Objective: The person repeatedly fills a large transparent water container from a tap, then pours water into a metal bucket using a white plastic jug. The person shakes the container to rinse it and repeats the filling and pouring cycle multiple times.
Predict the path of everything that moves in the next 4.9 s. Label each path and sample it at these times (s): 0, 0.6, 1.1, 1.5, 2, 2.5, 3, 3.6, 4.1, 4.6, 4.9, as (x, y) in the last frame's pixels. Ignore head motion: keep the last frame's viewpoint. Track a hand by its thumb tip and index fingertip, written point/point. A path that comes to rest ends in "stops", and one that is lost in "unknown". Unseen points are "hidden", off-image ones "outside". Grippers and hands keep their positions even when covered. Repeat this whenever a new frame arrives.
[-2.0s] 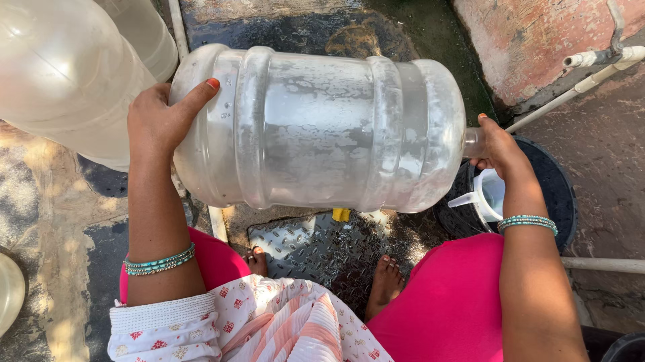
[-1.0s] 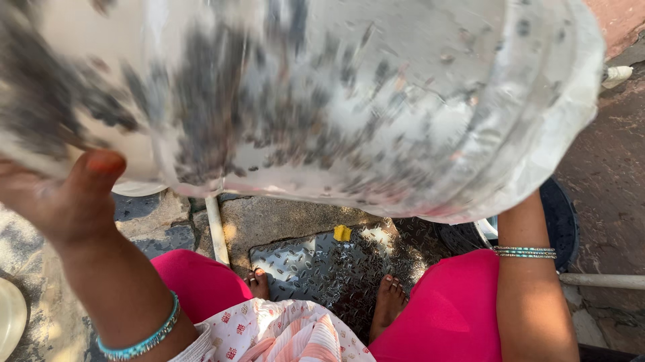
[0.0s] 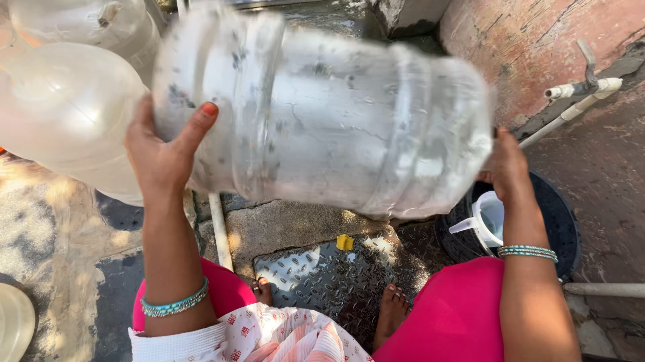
large transparent water bottle: (322, 121) (323, 100) (321, 172) (309, 95) (317, 171) (298, 151) (294, 154) (298, 178) (310, 89) (324, 176) (333, 75)
left hand: (211, 114)/(175, 93) (180, 205)/(86, 88) (223, 138)/(193, 141) (158, 223)/(72, 102) (218, 130)/(182, 142) (189, 126)/(171, 127) (189, 131)/(175, 137) (201, 137)/(179, 161) (144, 202)/(63, 100) (233, 142)/(201, 152) (134, 183)/(91, 104)
right hand: (500, 130)/(475, 148) (553, 109)/(517, 103) (474, 145)/(461, 165) (548, 110)/(522, 101) (464, 145)/(453, 161) (488, 126)/(454, 147) (514, 125)/(454, 141) (443, 150)/(439, 170) (536, 110)/(506, 108) (470, 143)/(459, 157) (530, 108)/(512, 92)

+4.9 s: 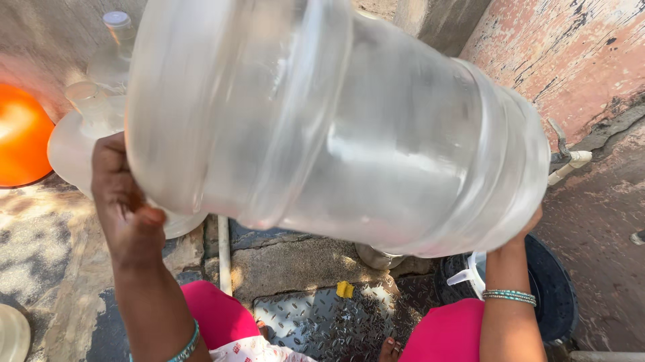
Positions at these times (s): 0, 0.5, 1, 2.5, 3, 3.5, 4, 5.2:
large transparent water bottle: (343, 136) (326, 220) (346, 144) (432, 91) (499, 118) (542, 135) (481, 139) (510, 137)
left hand: (175, 211)/(150, 147) (257, 179)/(221, 181) (220, 245)/(154, 145) (476, 139)/outside (312, 155)/(281, 104) (445, 223)/(436, 195) (427, 217)/(416, 198) (416, 219)/(405, 198)
right hand: (515, 174)/(498, 159) (458, 201)/(448, 217) (507, 168)/(490, 158) (379, 183)/(365, 175) (393, 186)/(380, 175) (451, 201)/(434, 188) (427, 206)/(415, 201) (428, 188)/(417, 180)

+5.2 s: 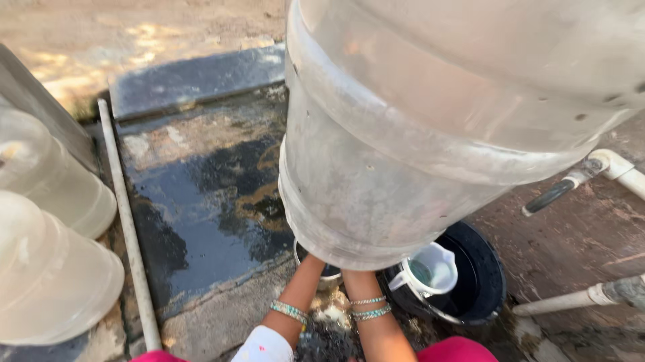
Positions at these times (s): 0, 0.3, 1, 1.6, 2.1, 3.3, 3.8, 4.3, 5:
large transparent water bottle: (413, 126) (409, 142) (362, 125) (350, 104) (337, 129) (357, 130) (225, 156) (163, 185) (226, 249)
left hand: (352, 222)/(338, 203) (348, 226)/(334, 209) (339, 231)/(324, 210) (336, 211)/(323, 193) (336, 217)/(324, 200) (335, 217)/(324, 198) (341, 216)/(330, 197) (337, 182)/(329, 166) (200, 200)/(242, 178)
right hand: (350, 194)/(341, 187) (353, 196)/(344, 190) (358, 210)/(344, 191) (328, 182)/(323, 174) (337, 204)/(335, 199) (332, 186)/(320, 178) (349, 193)/(335, 181) (334, 206)/(333, 206) (441, 285)/(420, 261)

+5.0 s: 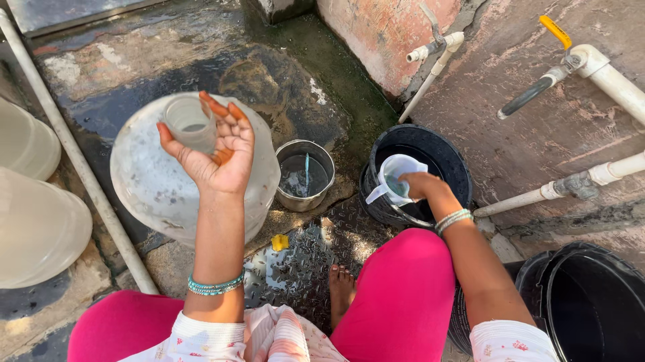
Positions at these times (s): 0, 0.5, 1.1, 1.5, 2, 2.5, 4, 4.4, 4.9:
large transparent water bottle: (193, 171) (188, 189) (184, 196) (184, 196) (204, 187) (209, 183) (202, 183) (202, 183) (159, 175)
white plastic jug: (400, 179) (402, 178) (411, 186) (434, 152) (272, 119) (184, 120) (222, 84) (433, 144) (423, 182)
left hand: (155, 124)/(200, 96) (129, 158)/(190, 137) (125, 160)/(189, 138) (79, 118)/(108, 140) (183, 103)/(215, 97) (194, 102)/(223, 107) (240, 156)/(188, 127) (235, 159)/(175, 134) (148, 166)/(121, 146)
right hand: (412, 197)/(393, 177) (397, 194)/(402, 188) (421, 175)/(424, 182) (430, 160)/(444, 153) (333, 113)/(342, 103) (276, 108)/(283, 83) (285, 104)/(296, 80) (429, 154)/(440, 147) (290, 162)/(300, 155)

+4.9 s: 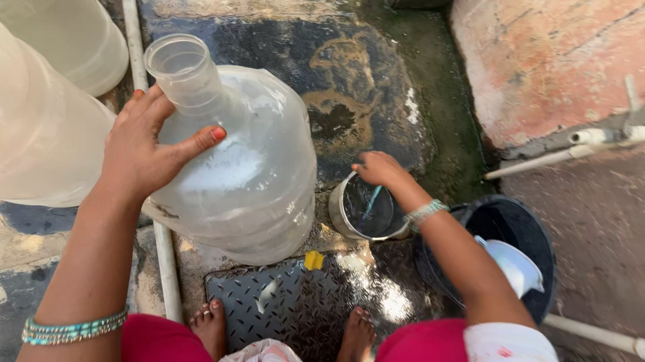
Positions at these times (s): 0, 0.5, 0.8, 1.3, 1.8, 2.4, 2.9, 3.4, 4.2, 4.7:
large transparent water bottle: (234, 161) (220, 167) (220, 165) (230, 166) (251, 171) (258, 182) (271, 179) (283, 183) (320, 169) (362, 94)
left hand: (221, 139)/(198, 100) (210, 175)/(178, 123) (212, 178)/(179, 121) (230, 175)/(195, 122) (264, 157)/(224, 107) (288, 172)/(253, 111) (298, 143)/(272, 98) (200, 85)/(192, 98) (204, 97)/(170, 103) (86, 230)/outside
right hand: (350, 167)/(362, 162) (329, 137)/(353, 128) (337, 144)/(341, 141) (347, 132)/(350, 128) (362, 173)/(371, 173) (335, 186)/(342, 184) (358, 102)/(354, 95) (409, 46)/(450, 9) (500, 142)/(476, 167) (535, 157)/(515, 134)

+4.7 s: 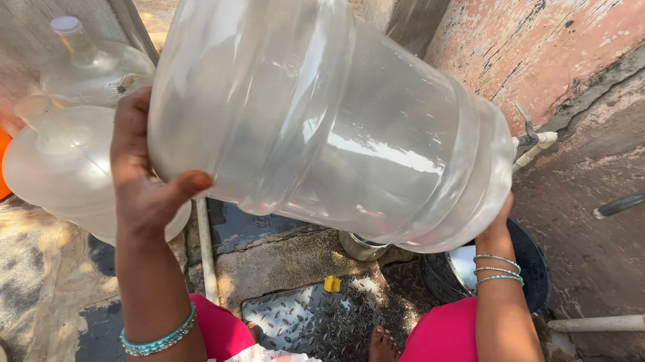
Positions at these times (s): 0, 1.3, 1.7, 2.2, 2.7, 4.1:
large transparent water bottle: (333, 126) (319, 202) (336, 141) (331, 189) (324, 151) (323, 182)
left hand: (208, 175)/(172, 104) (230, 167)/(196, 174) (179, 161)/(193, 126) (232, 169)/(219, 167) (224, 163)/(190, 129) (213, 166)/(202, 163)
right hand: (494, 175)/(474, 163) (462, 182)/(448, 200) (506, 162)/(489, 150) (472, 177)/(456, 192) (486, 169)/(466, 169) (472, 171)/(455, 187)

